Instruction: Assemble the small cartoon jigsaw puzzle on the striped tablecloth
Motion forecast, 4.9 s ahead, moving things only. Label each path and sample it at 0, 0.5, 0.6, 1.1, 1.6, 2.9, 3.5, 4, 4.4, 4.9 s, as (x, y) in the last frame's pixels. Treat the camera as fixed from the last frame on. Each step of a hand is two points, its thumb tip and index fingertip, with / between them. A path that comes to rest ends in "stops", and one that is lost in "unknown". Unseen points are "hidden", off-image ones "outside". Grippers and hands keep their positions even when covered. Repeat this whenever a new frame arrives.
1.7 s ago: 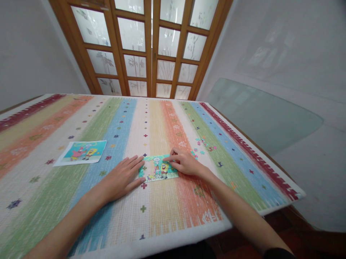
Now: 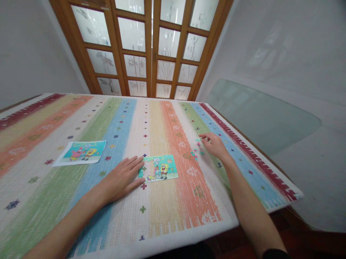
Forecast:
turquoise corner puzzle piece: (202, 153) (202, 153) (202, 153) (202, 153) (202, 153) (202, 153) (202, 153) (202, 152) (199, 151) (169, 161)
right hand: (204, 140)/(198, 137) (212, 142)/(205, 142) (211, 143)/(205, 143) (210, 148)/(205, 148) (203, 151)/(199, 148) (203, 147)/(200, 141) (206, 145)/(201, 141) (204, 153)/(204, 152) (197, 153)/(201, 152) (170, 163)/(169, 163)

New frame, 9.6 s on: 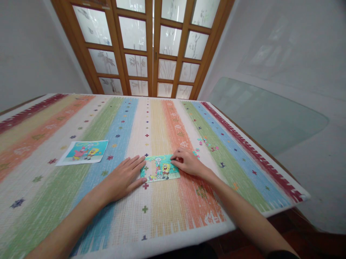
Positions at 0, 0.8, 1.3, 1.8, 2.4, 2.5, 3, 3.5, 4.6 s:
pink puzzle piece: hidden hidden hidden hidden (205, 141) (204, 142) (202, 142) (158, 161) (153, 168)
right hand: (172, 162)/(171, 162) (170, 161)/(172, 162) (172, 163)/(172, 165) (201, 143)/(195, 142) (205, 141)/(205, 142) (205, 141)/(205, 142) (202, 141)/(203, 142) (161, 161)/(160, 161) (155, 167)/(153, 167)

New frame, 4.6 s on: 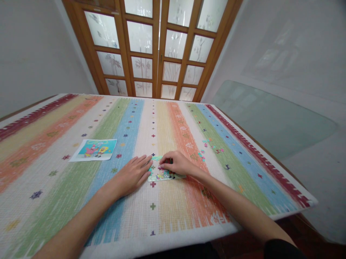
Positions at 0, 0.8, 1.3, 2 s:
right hand: (161, 166)/(159, 167) (164, 163)/(163, 163) (212, 141)/(210, 143) (209, 148)/(215, 148)

